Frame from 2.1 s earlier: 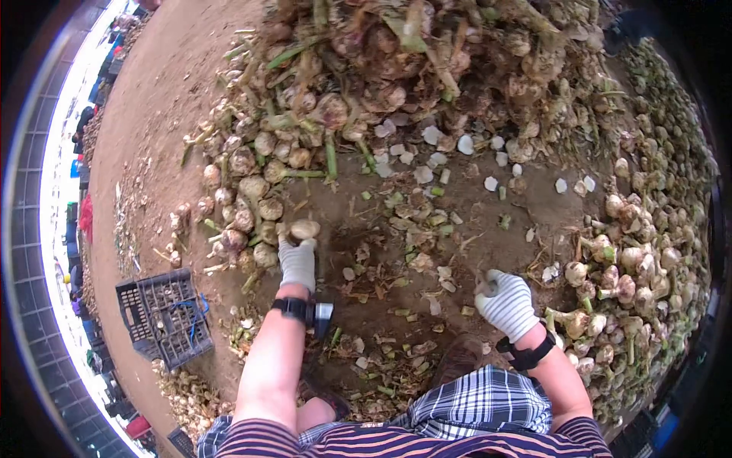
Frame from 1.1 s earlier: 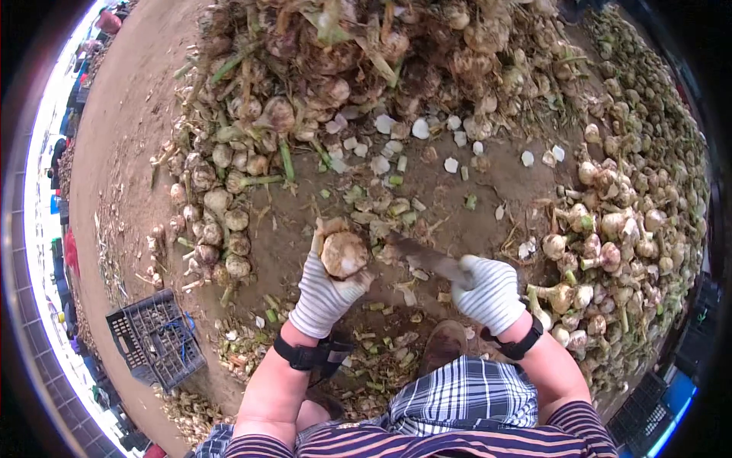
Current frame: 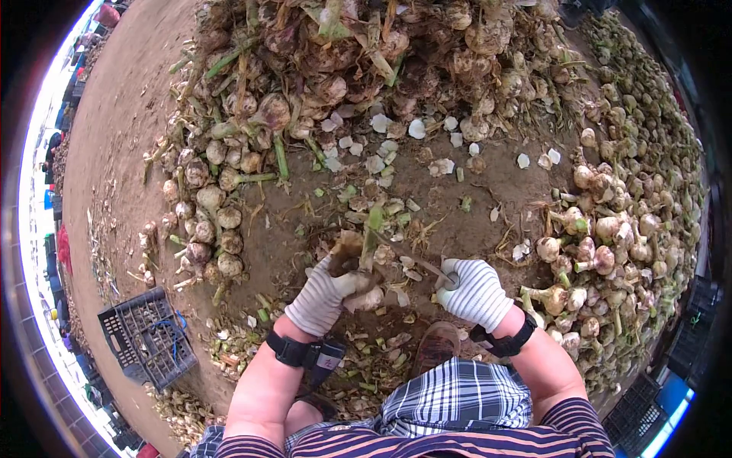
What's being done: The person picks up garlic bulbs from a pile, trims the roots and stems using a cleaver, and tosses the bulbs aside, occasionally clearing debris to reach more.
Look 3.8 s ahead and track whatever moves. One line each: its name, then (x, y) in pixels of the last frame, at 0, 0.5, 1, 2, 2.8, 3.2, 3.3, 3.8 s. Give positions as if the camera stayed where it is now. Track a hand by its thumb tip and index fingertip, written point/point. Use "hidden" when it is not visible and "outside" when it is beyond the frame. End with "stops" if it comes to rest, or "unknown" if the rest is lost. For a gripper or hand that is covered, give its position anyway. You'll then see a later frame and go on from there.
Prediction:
steel cleaver: (412, 258) (427, 243) (438, 232) (437, 235) (441, 257) (398, 278) (385, 282) (446, 245)
tan garlic bulb: (364, 292) (400, 260) hidden hidden hidden hidden hidden hidden
brownish garlic bulb: hidden hidden hidden hidden (360, 221) (364, 243) (371, 251) (367, 270)
left hand: (362, 268)/(364, 248) (379, 265)/(379, 194) (195, 197)/(176, 204) (256, 173)/(227, 181) (371, 237)/(366, 204) (352, 228)/(382, 219) (349, 241)/(391, 229) (392, 296)/(369, 241)
right hand: (442, 288)/(444, 283) (456, 289)/(457, 282) (456, 271)/(456, 268) (454, 268)/(454, 268) (463, 278)/(465, 279) (442, 286)/(448, 283) (432, 291)/(439, 286) (468, 272)/(473, 269)

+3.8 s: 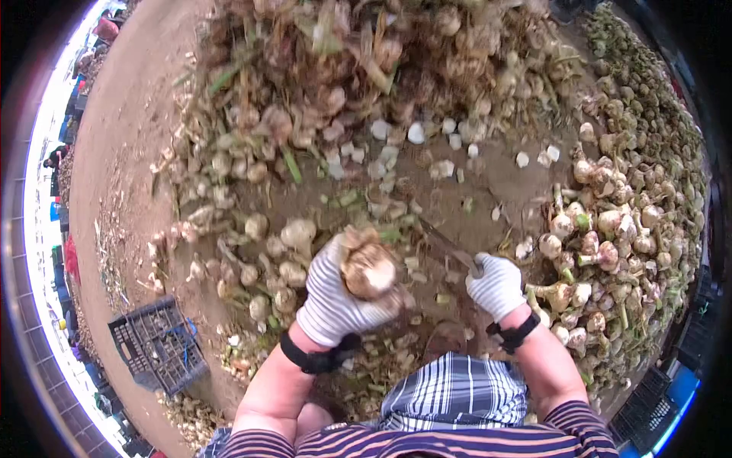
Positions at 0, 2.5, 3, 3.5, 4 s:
steel cleaver: (448, 246) (450, 243) (417, 253) (442, 238) (460, 226)
cream garlic bulb: (256, 226) (368, 255) (376, 278) (576, 236) hidden
pinkish garlic bulb: (292, 273) (292, 273) (292, 273) (292, 273) (335, 265)
large pale garlic bulb: (299, 234) (299, 234) (299, 234) (299, 234) (323, 222)
left hand: (394, 296)/(370, 244) (368, 266)/(360, 228) (369, 272)/(385, 246) (427, 262)/(426, 194) (318, 253)/(295, 241)
right hand: (471, 271)/(476, 268) (468, 266)/(469, 262) (440, 278)/(442, 274) (454, 274)/(452, 272) (464, 268)/(465, 264)

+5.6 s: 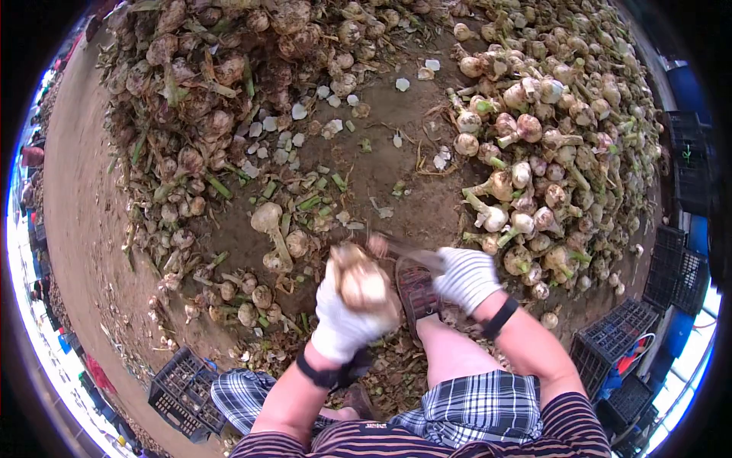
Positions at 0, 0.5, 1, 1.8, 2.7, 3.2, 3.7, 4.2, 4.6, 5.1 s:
steel cleaver: (409, 253) (399, 256) (435, 262) (368, 271) (444, 249) (367, 280) (455, 249) (424, 257) (400, 266) (400, 266)
pinkish garlic bulb: (364, 284) (332, 269) hidden hidden hidden hidden hidden hidden hidden hidden
large pale garlic bulb: (267, 218) (267, 218) (267, 218) (335, 250) (325, 310) (347, 257) (347, 252) (364, 294) (376, 304) (584, 263)
left hand: (397, 279)/(374, 246) (348, 278)/(340, 248) (360, 263)/(356, 231) (359, 278)/(350, 240) (278, 283)/(329, 269) (371, 294)/(363, 260) (298, 228)/(342, 220) (330, 281)/(359, 249) (390, 290)/(397, 269) (449, 253)/(431, 177)
right hand: (442, 276)/(446, 269) (425, 289)/(423, 278) (454, 283)/(456, 277) (412, 282)/(414, 276) (466, 273)/(472, 267) (411, 290)/(413, 282) (465, 276)/(466, 270) (441, 289)/(438, 278) (441, 293)/(437, 280) (458, 272)/(458, 261)

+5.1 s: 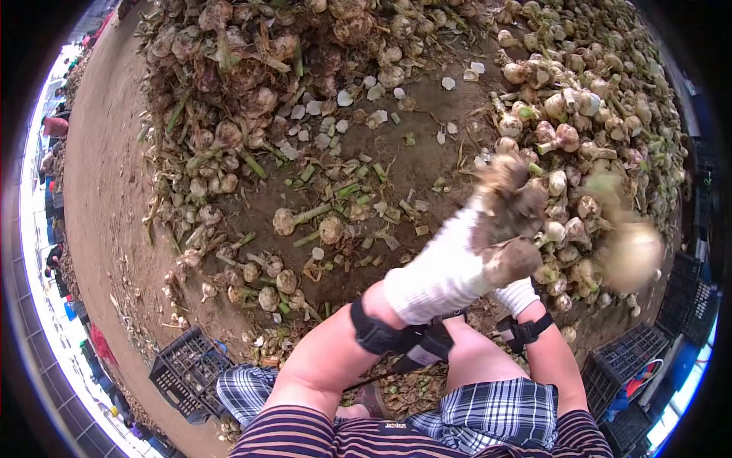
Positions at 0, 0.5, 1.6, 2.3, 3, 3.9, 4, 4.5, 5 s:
steel cleaver: (439, 259) (438, 259) (392, 280) (480, 247) (446, 252) (453, 249) (453, 248) (392, 281) (482, 246)
tan garlic bulb: (331, 230) (362, 230) (401, 252) (412, 240) (415, 269) hidden hidden hidden hidden
green-stemmed garlic bulb: (284, 221) (284, 221) (284, 221) (284, 221) (284, 221) (307, 205) (337, 211) (401, 253) (382, 241)
left hand: (509, 238)/(490, 166) (342, 216)/(353, 212) (417, 283)/(415, 255) (430, 255)/(404, 210) (423, 265)/(424, 248) (323, 211)/(303, 203) (337, 213)/(324, 197) (398, 264)/(411, 255) (406, 271)/(378, 217)
right hand: (490, 274)/(491, 263) (467, 279)/(470, 274) (439, 291)/(443, 281) (495, 272)/(497, 265) (476, 287)/(474, 276) (478, 268)/(480, 266) (472, 267)/(475, 265) (440, 289)/(443, 279) (487, 270)/(490, 265)

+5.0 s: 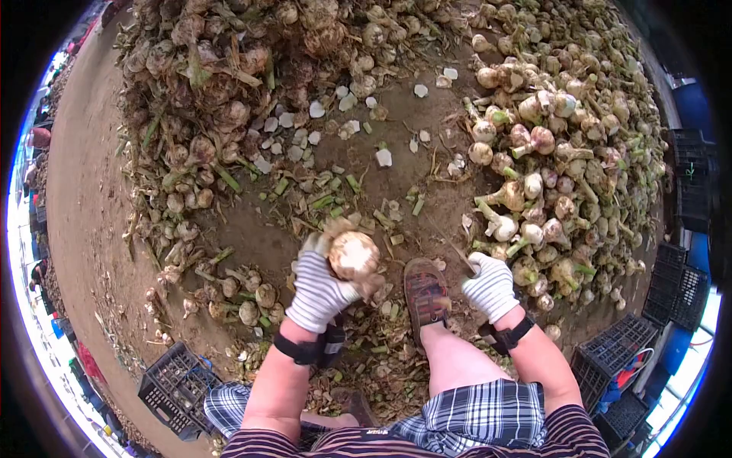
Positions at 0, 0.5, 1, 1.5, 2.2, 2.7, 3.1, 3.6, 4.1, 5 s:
steel cleaver: (457, 253) (403, 265) (427, 247) (447, 233) (438, 235) (411, 267) (391, 284) (431, 257) (426, 258) (469, 242)
green-stemmed garlic bulb: (353, 255) (373, 299) (528, 252) hidden hidden hidden hidden hidden hidden hidden
small tan garlic bulb: hidden hidden hidden hidden hidden (371, 240) (388, 261) (372, 250) (398, 279) hidden
green-stemmed garlic bulb: hidden hidden hidden (288, 293) (307, 290) stops
small cream garlic bulb: (249, 313) (249, 313) (249, 313) (272, 311) (286, 305) stops
small brown garlic bulb: hidden hidden hidden (261, 257) (258, 240) (255, 225) stops
dirty rooty garlic bulb: hidden hidden hidden (282, 269) (279, 261) (277, 254) stops
left hand: (380, 282)/(350, 230) (383, 287)/(387, 259) (318, 260)/(274, 218) (224, 266)/(216, 272) (305, 233)/(314, 198) (382, 253)/(380, 227) (405, 280)/(408, 272) (400, 268)/(377, 228) (396, 272)/(395, 249) (301, 228)/(325, 232)
right hand: (464, 277)/(466, 271) (440, 292)/(437, 281) (463, 274)/(470, 265) (462, 274)/(469, 269) (450, 275)/(455, 272) (450, 283)/(451, 276) (432, 290)/(436, 282) (453, 280)/(456, 276) (453, 292)/(453, 283) (470, 281)/(470, 277)

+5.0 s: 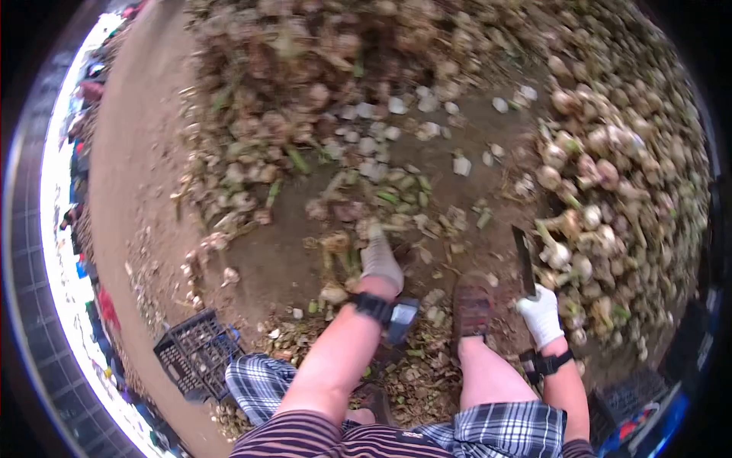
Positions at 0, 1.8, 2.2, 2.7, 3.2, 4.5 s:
steel cleaver: (525, 263) (502, 280) (490, 266) (467, 282) hidden (448, 291)
pinkish garlic bulb: hidden (468, 294) (432, 245) (442, 296) (500, 263) hidden
purple garlic bulb: (349, 211) (349, 211) (349, 211) (349, 211) (349, 211) (460, 264)
left hand: (368, 220)/(390, 228) (498, 294)/(501, 287) (456, 268)/(443, 237) (459, 293)/(468, 285) (486, 260)/(489, 216) (469, 291)/(472, 265)
right hand: (519, 302)/(519, 298) (522, 307)/(525, 300) (502, 306)/(502, 298) (497, 312)/(499, 300) (515, 306)/(516, 301) (487, 309)/(490, 301)

